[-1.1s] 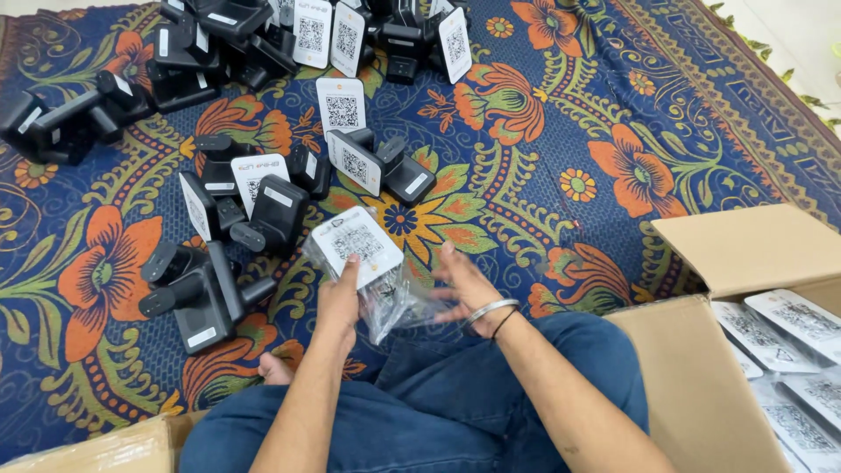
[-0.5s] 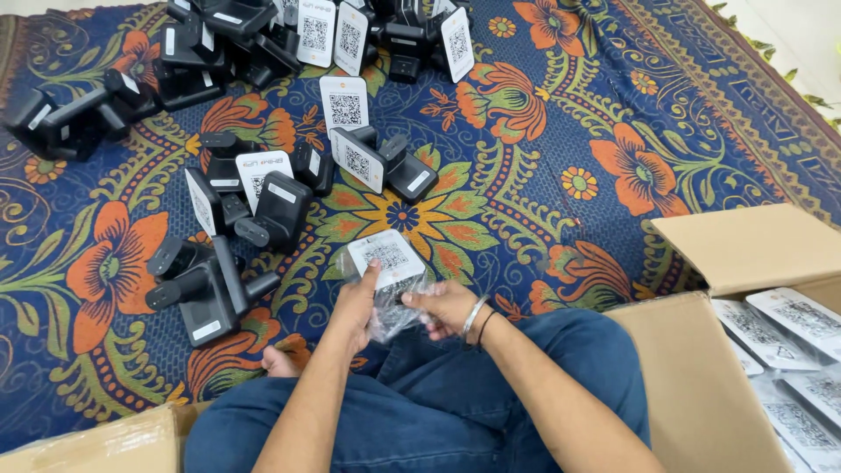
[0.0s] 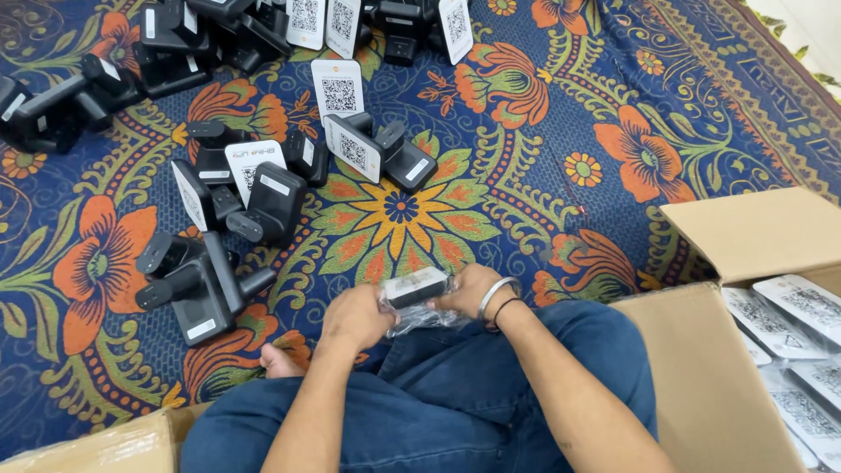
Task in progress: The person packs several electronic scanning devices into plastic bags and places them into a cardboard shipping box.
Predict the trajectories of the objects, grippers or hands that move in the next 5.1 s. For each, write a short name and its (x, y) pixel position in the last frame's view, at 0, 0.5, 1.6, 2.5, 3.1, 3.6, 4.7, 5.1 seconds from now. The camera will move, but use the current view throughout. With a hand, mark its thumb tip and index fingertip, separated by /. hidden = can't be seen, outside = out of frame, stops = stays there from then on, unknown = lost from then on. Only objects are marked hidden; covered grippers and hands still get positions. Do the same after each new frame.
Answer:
QR code scanning device in clear plastic bag: (415, 290) (401, 265) outside outside outside hidden hidden hidden
left hand: (399, 318)/(387, 307) (386, 290)/(383, 295) (803, 421)/(820, 415) (826, 463)/(815, 444) (691, 278)/(679, 290) (153, 440)/(168, 431) outside outside
right hand: (428, 306)/(451, 307) (425, 284)/(414, 260) outside outside (804, 361)/(809, 339) (266, 422)/(254, 386) outside (167, 454)/(165, 435)

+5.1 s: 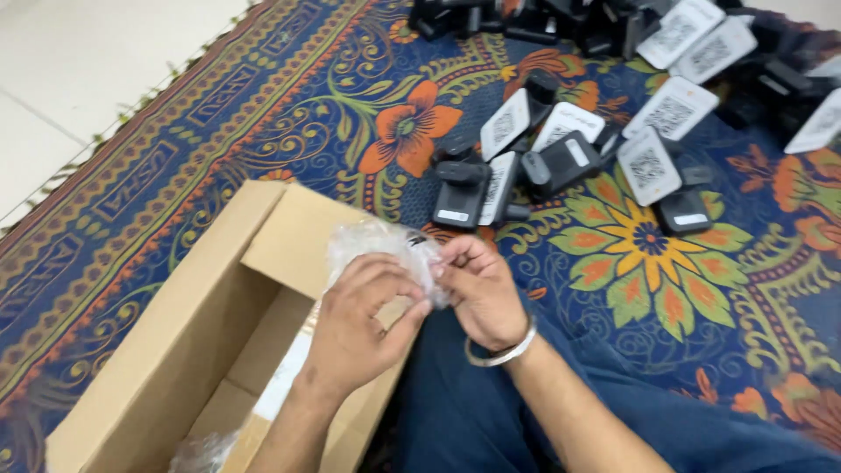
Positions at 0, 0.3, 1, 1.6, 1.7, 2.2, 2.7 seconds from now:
empty clear plastic bag: (384, 256) (604, 224) (617, 248) (614, 288) (604, 281) (587, 269) (583, 213)
left hand: (423, 309)/(412, 296) (557, 216)/(562, 240) (568, 180)/(562, 183) (636, 277)/(634, 264) (645, 290)/(636, 261) (598, 245)/(607, 243) (568, 190)/(568, 191)
right hand: (440, 271)/(444, 259) (643, 284)/(658, 271) (690, 282)/(690, 281) (661, 285)/(666, 294) (656, 288)/(662, 296) (640, 300)/(641, 298) (637, 263)/(636, 246)

